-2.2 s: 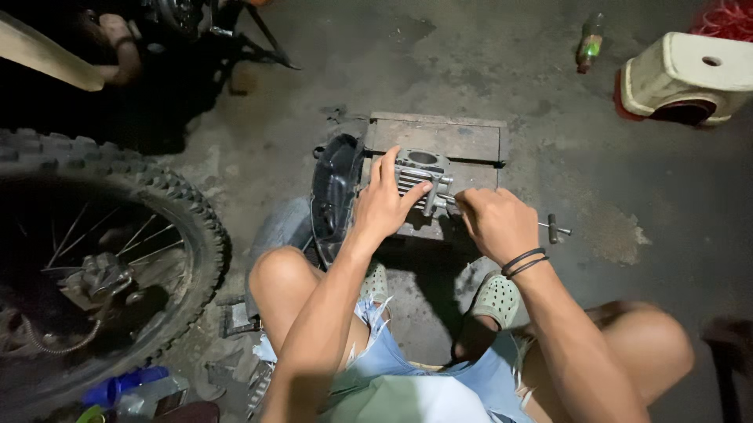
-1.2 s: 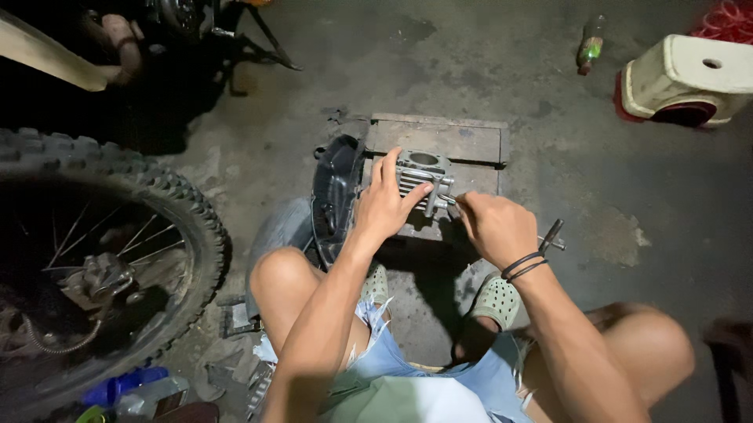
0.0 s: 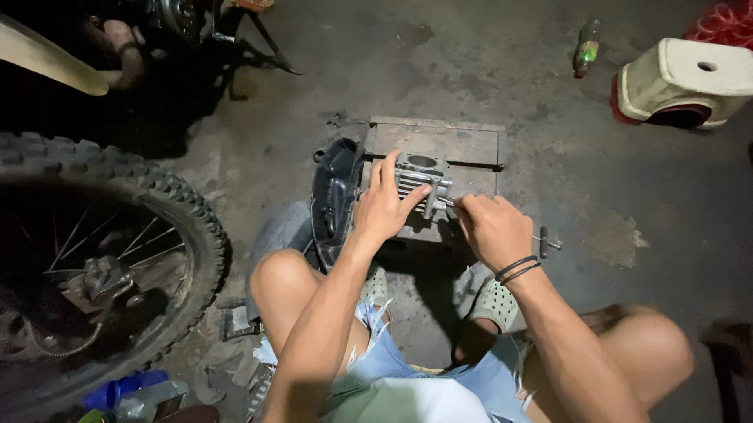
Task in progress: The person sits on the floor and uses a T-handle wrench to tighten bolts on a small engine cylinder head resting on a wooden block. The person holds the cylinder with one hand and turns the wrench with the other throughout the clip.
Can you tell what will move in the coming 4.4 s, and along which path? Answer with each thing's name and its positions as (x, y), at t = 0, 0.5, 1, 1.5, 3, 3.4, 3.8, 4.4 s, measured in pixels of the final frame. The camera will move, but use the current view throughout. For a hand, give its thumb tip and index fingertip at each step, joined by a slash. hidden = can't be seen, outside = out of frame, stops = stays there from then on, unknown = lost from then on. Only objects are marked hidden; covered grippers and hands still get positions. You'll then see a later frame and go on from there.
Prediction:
T-handle wrench: (539, 240) (543, 240) (540, 244) (549, 251) (544, 237) (541, 230) stops
left hand: (432, 189)/(397, 152) (432, 187)/(397, 152) (431, 188)/(397, 152) (430, 188)/(398, 152) (422, 184)/(379, 142) stops

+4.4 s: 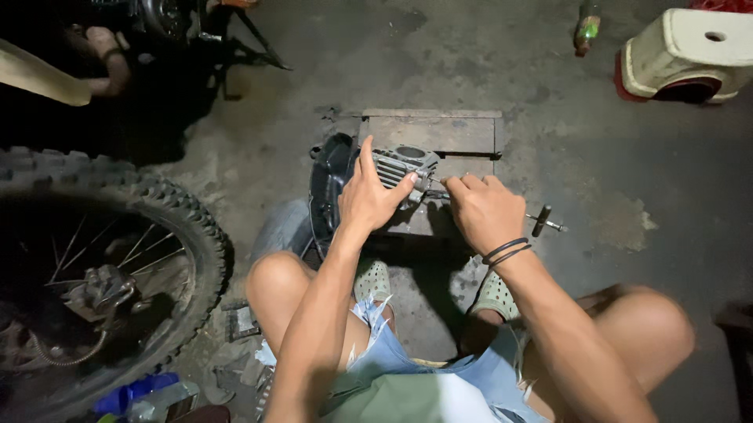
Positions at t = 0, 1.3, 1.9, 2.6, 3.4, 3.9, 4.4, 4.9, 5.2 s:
T-handle wrench: (539, 220) (537, 219) (537, 218) (529, 218) (534, 205) (539, 191) (527, 198) (526, 204) (529, 206)
left hand: (415, 176)/(368, 138) (416, 180)/(370, 139) (415, 178)/(369, 138) (415, 178)/(365, 134) (387, 152)/(374, 132) (398, 143)/(387, 117) (402, 155)/(388, 133) stops
right hand: (456, 190)/(459, 195) (453, 190)/(455, 193) (455, 188)/(455, 191) (449, 196)/(448, 197) (446, 178)/(450, 175) (452, 169)/(453, 169) (450, 179)/(448, 178) (454, 183)/(449, 183) (455, 187)/(450, 188)

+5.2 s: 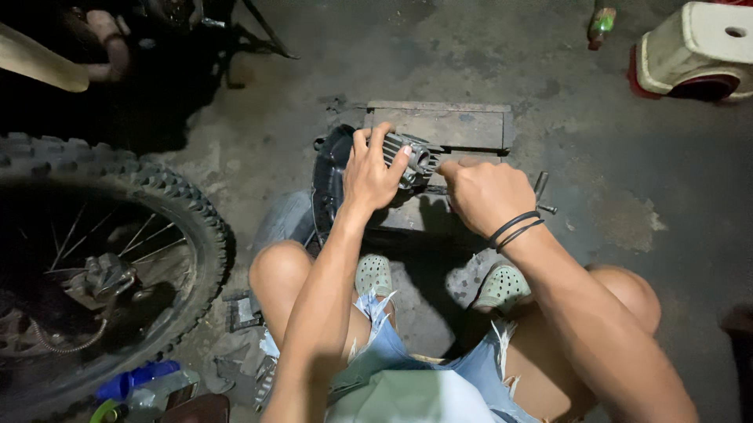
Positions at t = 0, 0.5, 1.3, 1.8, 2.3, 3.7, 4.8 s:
T-handle wrench: (538, 204) (539, 203) (538, 203) (539, 202) (542, 199) (535, 198) (532, 189)

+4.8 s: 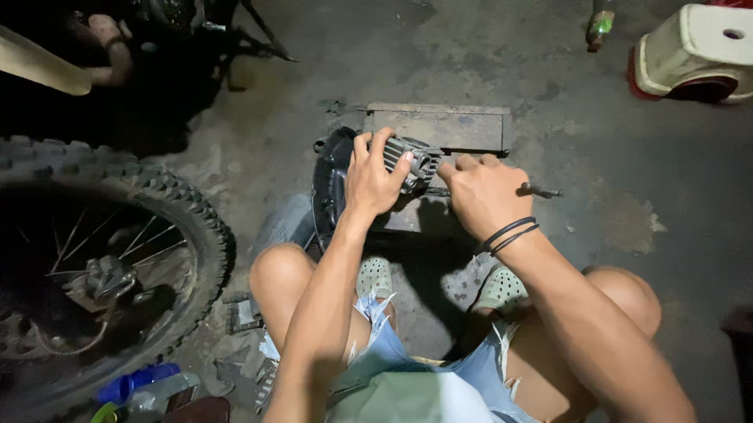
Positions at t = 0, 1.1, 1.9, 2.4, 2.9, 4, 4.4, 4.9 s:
T-handle wrench: (532, 190) (531, 191) (546, 200) (550, 202) (549, 204) (546, 207) stops
right hand: (453, 177)/(457, 187) (454, 180)/(452, 181) (459, 189)/(464, 193) (465, 191)/(462, 193) (461, 196)/(462, 199) stops

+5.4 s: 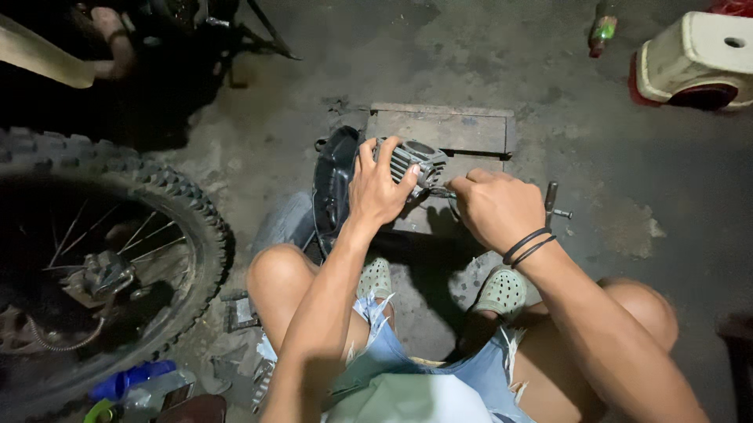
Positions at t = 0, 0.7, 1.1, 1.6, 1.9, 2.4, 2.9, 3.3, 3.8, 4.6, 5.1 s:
right hand: (463, 198)/(465, 202) (467, 200)/(468, 202) (467, 198)/(469, 201) (468, 194)/(467, 196) (468, 198)/(470, 200) (471, 195)/(471, 192) (468, 193)/(460, 185) (468, 196)/(457, 182) (466, 196)/(458, 185) stops

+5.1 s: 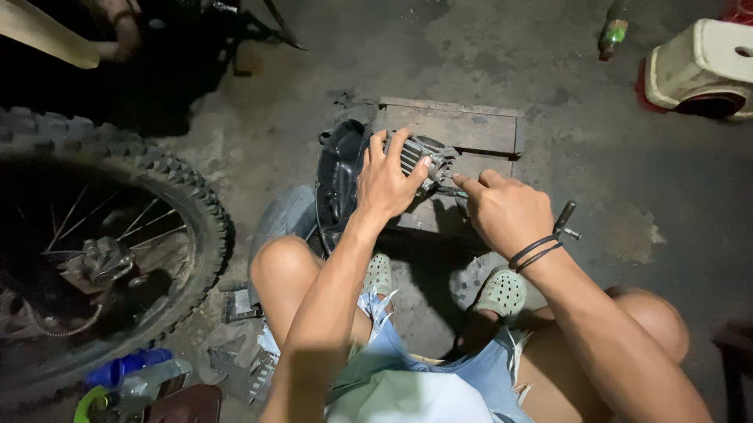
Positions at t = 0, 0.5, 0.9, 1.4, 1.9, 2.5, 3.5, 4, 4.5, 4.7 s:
right hand: (476, 201)/(465, 187) (474, 202)/(466, 188) (476, 201)/(463, 188) (470, 208)/(459, 195) (468, 208)/(460, 202) (470, 209)/(459, 193) (467, 198)/(457, 193) (469, 204)/(463, 191) (474, 197)/(462, 180) (477, 193)/(465, 182)

